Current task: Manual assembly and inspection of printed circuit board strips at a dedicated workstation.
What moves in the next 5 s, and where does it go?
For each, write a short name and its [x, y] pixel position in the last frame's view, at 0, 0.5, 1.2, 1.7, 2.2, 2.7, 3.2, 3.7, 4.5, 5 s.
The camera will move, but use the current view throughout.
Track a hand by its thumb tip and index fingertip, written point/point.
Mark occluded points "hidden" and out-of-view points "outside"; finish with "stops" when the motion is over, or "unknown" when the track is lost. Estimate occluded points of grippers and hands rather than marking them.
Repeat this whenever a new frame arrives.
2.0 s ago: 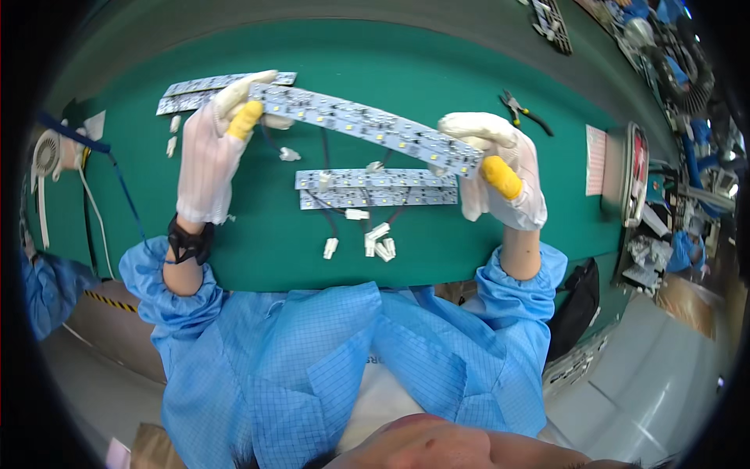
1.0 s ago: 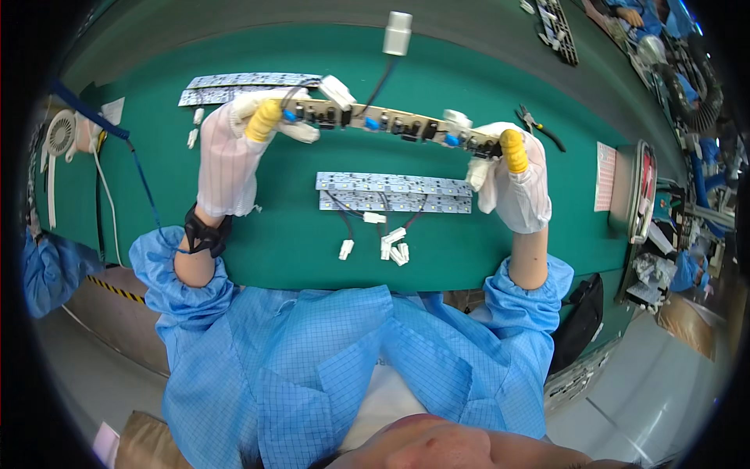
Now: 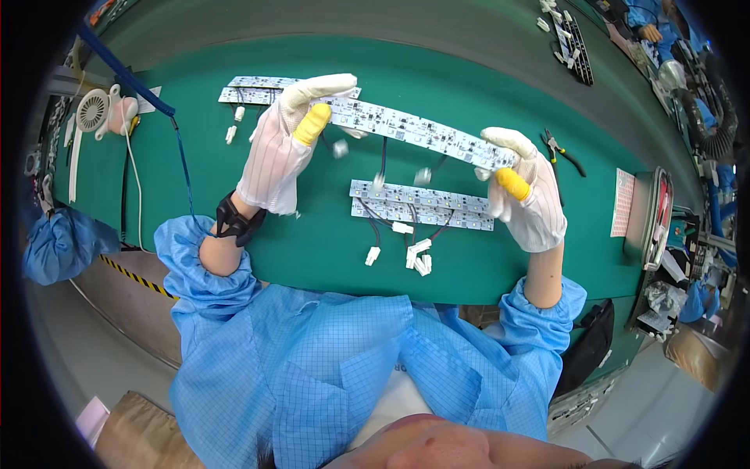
LED circuit board strip with wires: [420, 130] [310, 73] stops
LED circuit board strip with wires: [423, 196] [423, 196] [422, 153] [441, 149] [436, 147] [427, 147] [424, 143] [420, 143] [431, 136] [429, 136]
left hand: [324, 100]/[343, 85] [232, 61]/[242, 39] [366, 149]/[385, 128] [358, 169]/[367, 113] [341, 151]/[345, 109] [334, 135]/[347, 100] [326, 115]/[337, 88] [324, 120]/[325, 95] [341, 139]/[342, 96] [329, 121]/[337, 90]
right hand: [512, 170]/[488, 138] [471, 197]/[470, 164] [478, 176]/[500, 129] [536, 156]/[518, 140] [545, 170]/[522, 145] [537, 173]/[521, 148] [548, 183]/[512, 151] [543, 182]/[517, 150] [535, 169]/[513, 141] [538, 167]/[509, 142]

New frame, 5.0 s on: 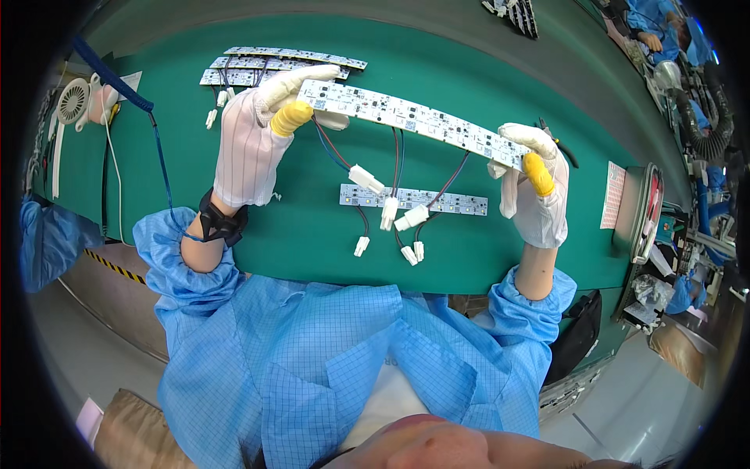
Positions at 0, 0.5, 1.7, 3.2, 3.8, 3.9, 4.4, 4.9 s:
LED circuit board strip with wires: [420, 120] [418, 119] [389, 135] [412, 128] [414, 105] [403, 109] [310, 44] [310, 44]
bunch of wired circuit board strips: [516, 14] [516, 14] [516, 14] [516, 14] [516, 14] [516, 14] [516, 14] outside
left hand: [316, 103]/[324, 70] [326, 101]/[328, 62] [300, 89]/[306, 73] [292, 107]/[297, 81] [301, 88]/[327, 64] [309, 87]/[333, 66] [255, 28]/[254, 12] [371, 185]/[381, 180]
right hand: [535, 156]/[504, 129] [523, 165]/[507, 132] [521, 198]/[480, 149] [529, 167]/[489, 147] [534, 146]/[496, 120] [516, 143]/[492, 113] [499, 135]/[480, 92] outside

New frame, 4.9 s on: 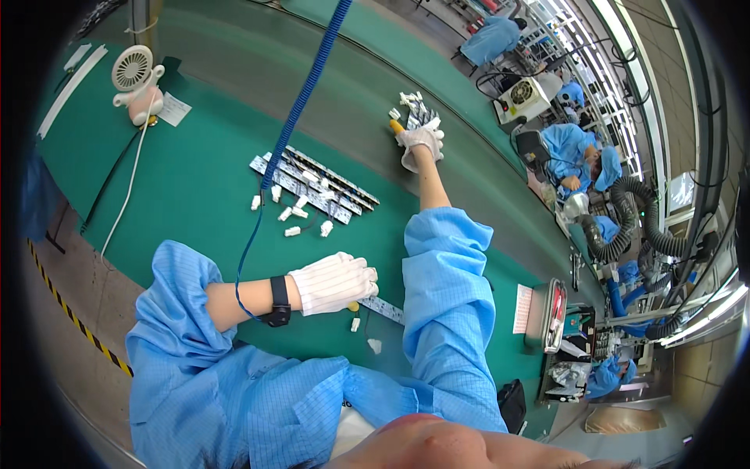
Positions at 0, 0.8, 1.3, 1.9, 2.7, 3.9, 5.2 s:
LED circuit board strip with wires: [384, 308] [409, 306] [383, 179] [414, 227] [409, 260] stops
bunch of wired circuit board strips: [420, 120] [458, 201] [401, 270] [398, 277] stops
left hand: [354, 294]/[360, 292] [368, 275]/[381, 270] [330, 198]/[347, 190] [403, 221]/[412, 175] [383, 259]/[374, 214] [367, 263]/[363, 223] [373, 262]/[375, 228]
right hand: [396, 135]/[441, 120] [467, 243]/[465, 217] [422, 304]/[421, 260] [467, 255]/[452, 244] [456, 269]/[446, 258] [467, 272]/[462, 257] [478, 277]/[461, 256]

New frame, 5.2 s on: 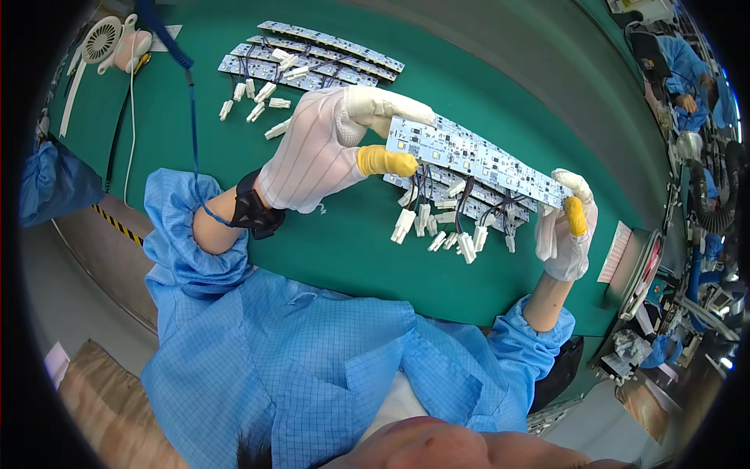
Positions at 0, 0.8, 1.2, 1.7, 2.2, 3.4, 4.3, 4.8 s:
left hand: [414, 173]/[422, 116] [418, 183]/[427, 119] [411, 174]/[423, 115] [410, 176]/[418, 113] [400, 159]/[409, 98] [383, 99]/[378, 62] [391, 165]/[406, 105] [396, 160]/[411, 96]

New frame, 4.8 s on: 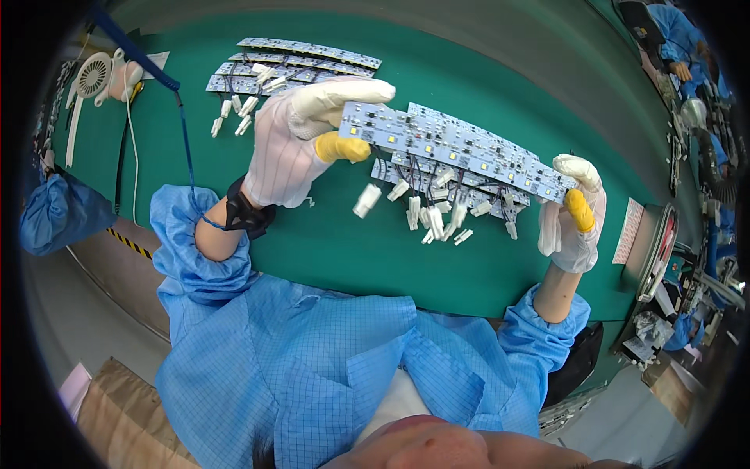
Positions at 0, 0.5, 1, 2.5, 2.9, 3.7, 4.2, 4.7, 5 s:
LED circuit board strip with wires: [463, 149] [459, 152] [457, 148] [437, 133] [442, 146] [439, 148] [449, 122] [459, 140] [461, 142]
yellow and black cutting pliers: [592, 180] [592, 180] [592, 180] [548, 169] [505, 161] [569, 143] [591, 173] stops
left hand: [369, 157]/[379, 93] [345, 127]/[349, 75] [337, 111]/[345, 77] [358, 96]/[372, 87] [363, 111]/[376, 89] [359, 105]/[377, 94] [351, 97]/[366, 74] [374, 152]/[384, 92] [368, 141]/[377, 90]
right hand: [577, 194]/[563, 157] [564, 200]/[556, 162] [561, 195]/[548, 162] [543, 185]/[554, 159] [502, 182]/[522, 145] [563, 163]/[578, 150] [596, 178]/[550, 134] [564, 168]/[551, 145] [566, 174]/[558, 149]

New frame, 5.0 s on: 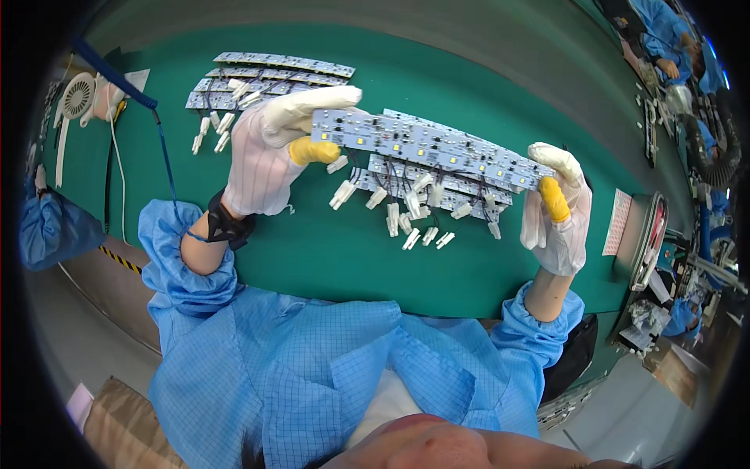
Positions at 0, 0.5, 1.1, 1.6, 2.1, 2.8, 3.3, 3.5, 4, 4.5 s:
LED circuit board strip with wires: [437, 147] [436, 148] [439, 148] [432, 149] [429, 139] [438, 144] [431, 139] [441, 138] [440, 137] [431, 126]
left hand: [342, 151]/[351, 98] [321, 135]/[328, 80] [322, 111]/[326, 75] [337, 158]/[346, 98] [336, 112]/[336, 74] [339, 104]/[342, 73] [328, 127]/[332, 73] [332, 125]/[349, 100] [325, 101]/[342, 91] [346, 111]/[365, 87]
right hand: [547, 171]/[539, 146] [544, 191]/[534, 156] [539, 203]/[521, 163] [545, 186]/[522, 152] [546, 198]/[523, 161] [543, 202]/[525, 162] [557, 191]/[514, 151] [559, 175]/[523, 145] [549, 166]/[515, 168] [530, 169]/[520, 140]

